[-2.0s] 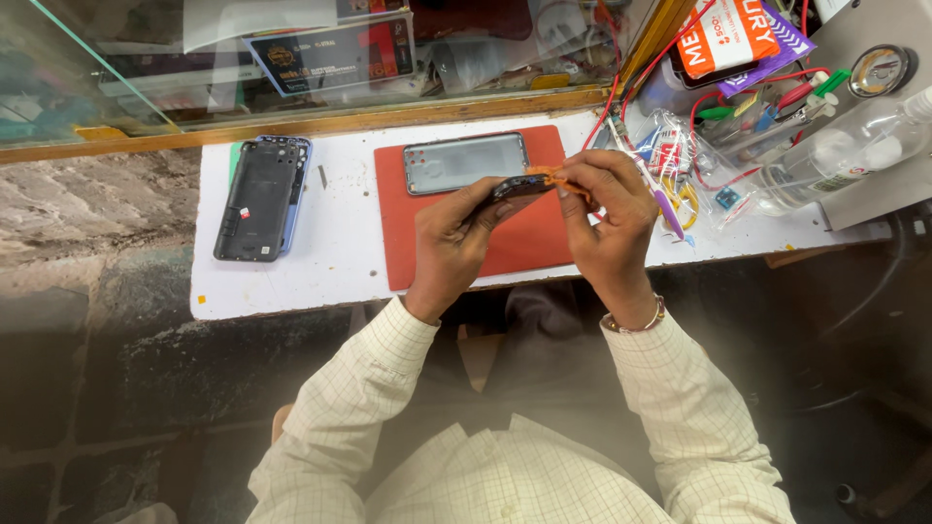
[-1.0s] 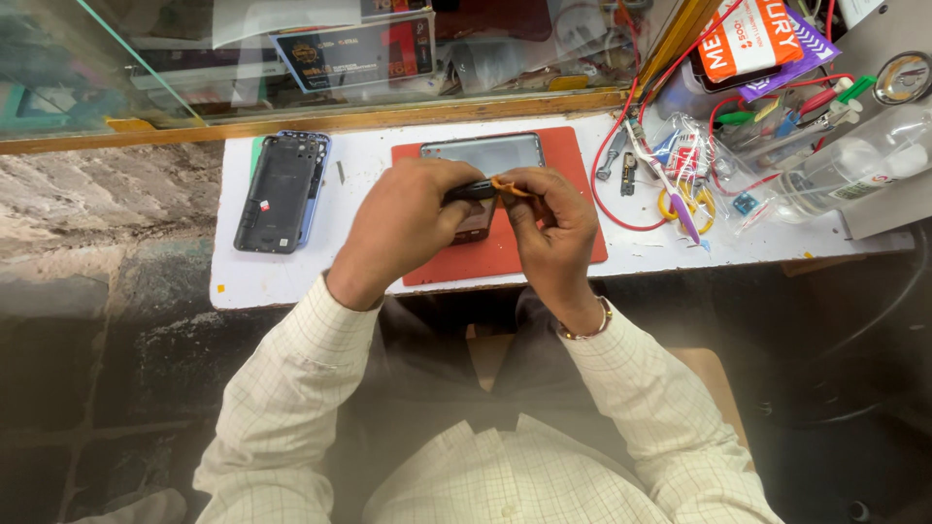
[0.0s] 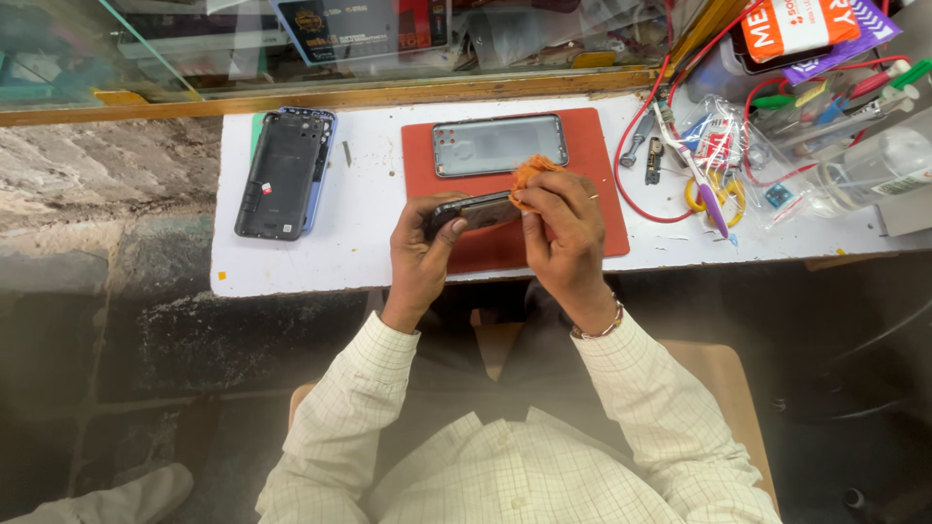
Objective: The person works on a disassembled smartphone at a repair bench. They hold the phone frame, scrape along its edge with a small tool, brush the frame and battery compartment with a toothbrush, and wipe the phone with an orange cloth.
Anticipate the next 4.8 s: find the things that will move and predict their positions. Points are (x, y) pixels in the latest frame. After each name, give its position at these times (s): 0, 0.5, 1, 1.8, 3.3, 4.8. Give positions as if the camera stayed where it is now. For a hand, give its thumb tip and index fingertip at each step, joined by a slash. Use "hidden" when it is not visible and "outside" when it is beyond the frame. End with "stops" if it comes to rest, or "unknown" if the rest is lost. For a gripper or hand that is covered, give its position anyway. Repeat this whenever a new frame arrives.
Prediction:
orange cloth: (532, 176) (503, 187) (574, 174) (539, 178) (568, 181) (497, 203)
left hand: (463, 219)/(455, 204) (459, 220)/(452, 202) (459, 223)/(451, 207) (459, 220)/(452, 204) (458, 218)/(448, 193) (521, 206)/(524, 179)
right hand: (527, 204)/(522, 195) (512, 212)/(499, 197) (588, 191)/(583, 178) (537, 198)/(534, 185) (568, 188)/(571, 172) (517, 207)/(512, 195)

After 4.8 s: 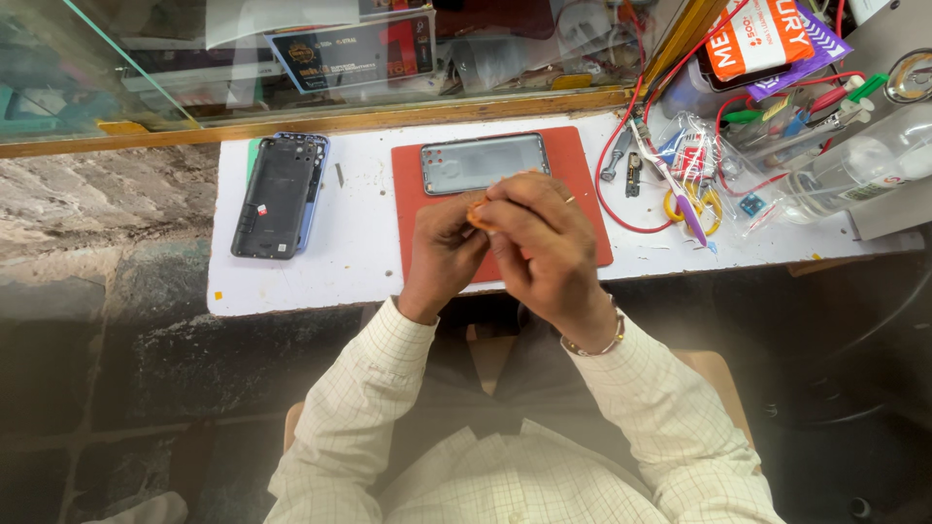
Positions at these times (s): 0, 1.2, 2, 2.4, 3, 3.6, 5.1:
black smartphone frame with battery: (475, 223) (491, 215) (500, 211) (493, 211) (450, 201) (492, 222) (527, 223)
orange cloth: (479, 217) (512, 202) (533, 201) (528, 195) (490, 196) (552, 209) (425, 213)
left hand: (506, 220)/(507, 194) (503, 220)/(503, 197) (505, 220)/(507, 193) (489, 218)/(491, 195) (450, 195)/(444, 172) (459, 220)/(455, 205) (447, 229)/(448, 213)
right hand: (499, 220)/(492, 208) (525, 215)/(517, 205) (551, 206)/(545, 194) (546, 212)/(541, 195) (501, 207)/(496, 192) (561, 217)/(557, 204) (438, 226)/(423, 209)

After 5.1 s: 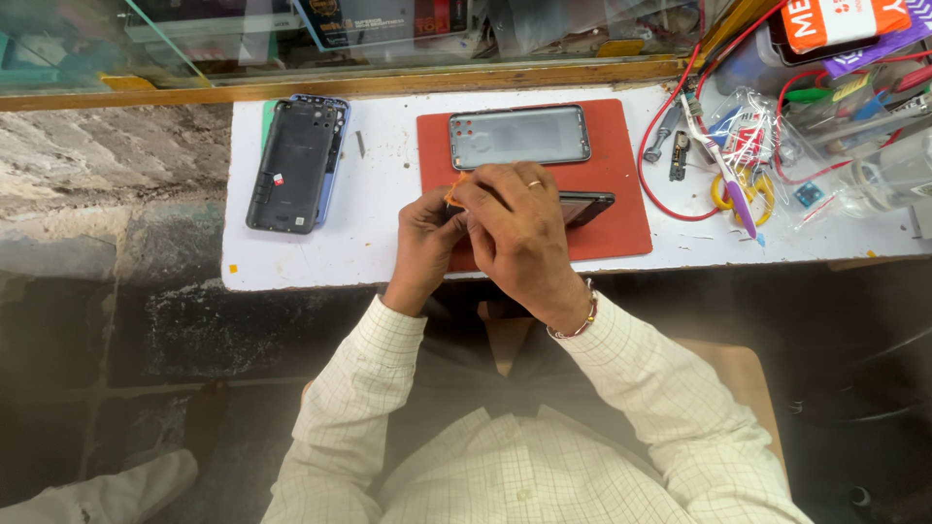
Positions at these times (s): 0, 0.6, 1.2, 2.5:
black smartphone frame with battery: (562, 205) (507, 205) (517, 208) (515, 208)
orange cloth: (457, 192) (502, 190) (606, 212) (597, 188)
right hand: (470, 208)/(456, 188) (521, 203)/(504, 186) (607, 213)/(604, 202) (607, 200)/(601, 185)

